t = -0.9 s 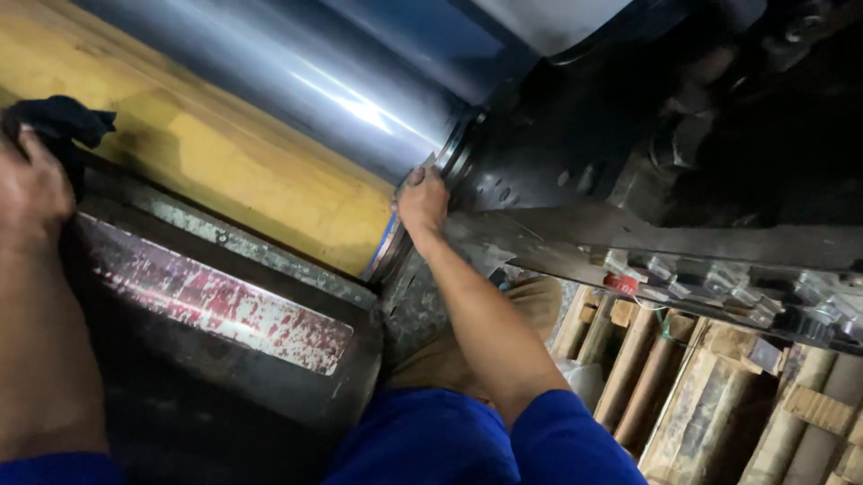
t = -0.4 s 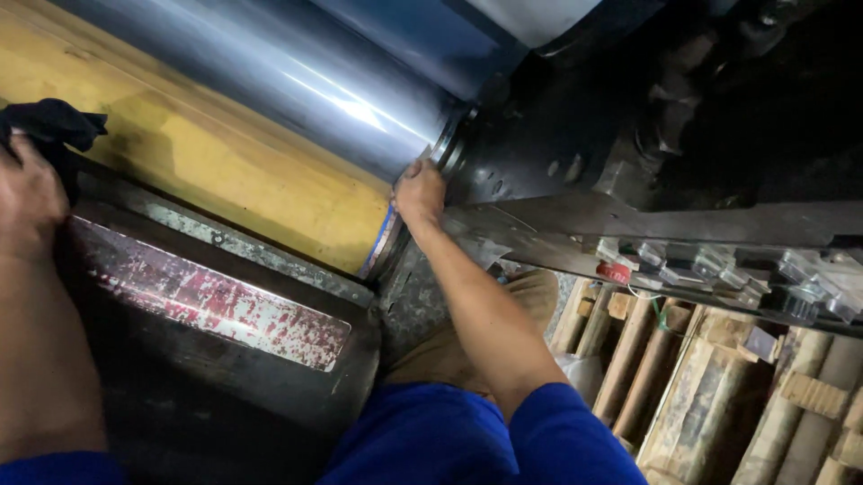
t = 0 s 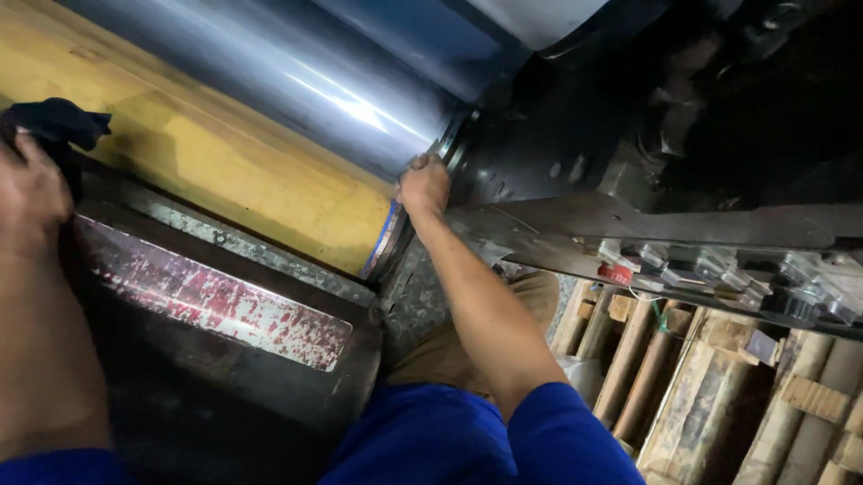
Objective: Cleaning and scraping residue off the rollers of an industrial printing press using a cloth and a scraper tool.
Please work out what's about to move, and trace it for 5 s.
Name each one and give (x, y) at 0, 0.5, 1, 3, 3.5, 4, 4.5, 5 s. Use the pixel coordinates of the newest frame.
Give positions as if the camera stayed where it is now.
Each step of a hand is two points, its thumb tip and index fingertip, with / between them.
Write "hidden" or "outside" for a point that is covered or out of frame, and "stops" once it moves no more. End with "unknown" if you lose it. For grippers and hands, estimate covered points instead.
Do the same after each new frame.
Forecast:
dark cleaning cloth: (54, 127) (56, 125) hidden hidden hidden hidden (396, 126) (422, 133)
small metal scraper: (427, 154) (413, 171) (420, 175) (411, 190) (413, 182) (501, 270) (586, 338) (605, 348)
right hand: (416, 162)/(411, 166) (412, 168)/(404, 176) (422, 172)/(415, 170) (408, 200)/(405, 196) (404, 189)/(404, 192) (498, 286)/(493, 283) (587, 338)/(571, 339) (610, 348)/(590, 356)

